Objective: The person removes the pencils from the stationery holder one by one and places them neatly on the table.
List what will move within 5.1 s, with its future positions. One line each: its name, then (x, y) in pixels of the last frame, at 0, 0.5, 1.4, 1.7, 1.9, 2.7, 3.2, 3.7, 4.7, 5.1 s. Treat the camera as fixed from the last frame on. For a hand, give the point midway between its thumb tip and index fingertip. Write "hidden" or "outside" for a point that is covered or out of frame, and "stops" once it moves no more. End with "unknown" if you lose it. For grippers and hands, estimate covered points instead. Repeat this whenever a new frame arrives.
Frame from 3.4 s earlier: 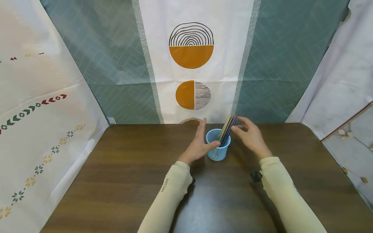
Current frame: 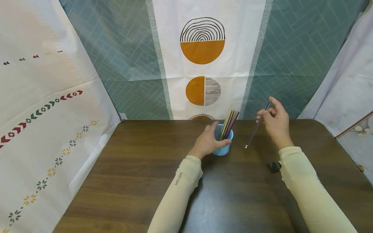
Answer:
dark blue pencil with white eraser: (258, 126) (257, 134) (261, 147) (258, 150) (258, 152) (257, 156) stops
right hand: (266, 103) (259, 112) (258, 125) (257, 130) (255, 132) (252, 138) (251, 138) (250, 127) (235, 116) (235, 112)

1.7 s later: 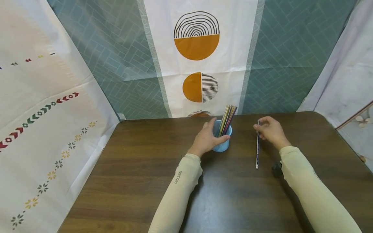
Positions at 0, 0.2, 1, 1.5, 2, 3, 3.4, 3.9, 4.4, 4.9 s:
dark blue pencil with white eraser: hidden hidden hidden hidden hidden (229, 120) (230, 119) (232, 117) (236, 117) (239, 117)
right hand: (256, 124) (254, 127) (251, 133) (250, 132) (249, 122) (233, 112) (232, 107) (235, 105) (242, 104) (246, 103)

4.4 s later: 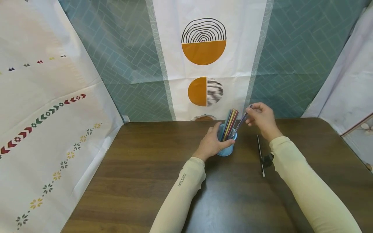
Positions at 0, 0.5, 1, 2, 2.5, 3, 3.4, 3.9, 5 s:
dark blue pencil with white eraser: (241, 122) (245, 122) (249, 122) (254, 120) (258, 119) (262, 123) (264, 131) (262, 138) (278, 159)
right hand: (247, 109) (252, 109) (258, 107) (269, 105) (275, 105) (279, 108) (276, 113) (268, 120) (270, 139)

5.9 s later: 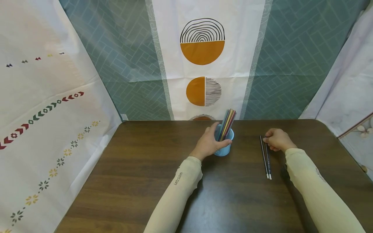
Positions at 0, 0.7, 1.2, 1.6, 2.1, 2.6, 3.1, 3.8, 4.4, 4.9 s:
right hand: (264, 139) (265, 130) (250, 120) (239, 118) (231, 122) (232, 123) (233, 122) (236, 120) (239, 119) (243, 120)

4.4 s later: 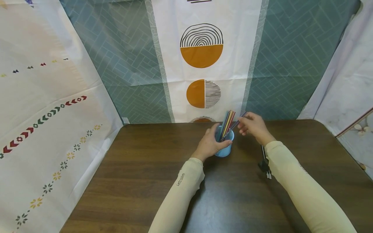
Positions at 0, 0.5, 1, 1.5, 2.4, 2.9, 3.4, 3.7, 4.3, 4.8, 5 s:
dark blue pencil with white eraser: (234, 126) (237, 127) (237, 127) (244, 124) (256, 118) (258, 119) (257, 124) (259, 131) (269, 144) (279, 153) (279, 152)
right hand: (239, 120) (243, 121) (248, 118) (252, 114) (262, 107) (266, 108) (265, 111) (262, 116) (261, 128) (269, 138) (268, 138)

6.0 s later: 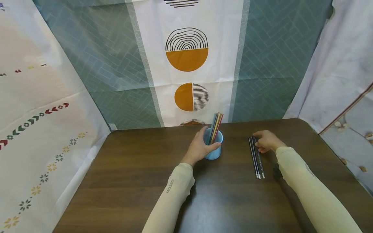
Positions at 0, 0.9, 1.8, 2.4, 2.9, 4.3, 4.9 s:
dark blue pencil with white eraser: (259, 157) (257, 165) stops
pink pencil: hidden hidden (217, 128) (217, 128) (217, 128) (222, 128) (226, 125)
right hand: (254, 140) (252, 135) (226, 115) (218, 117) (217, 117) (224, 113) (232, 108)

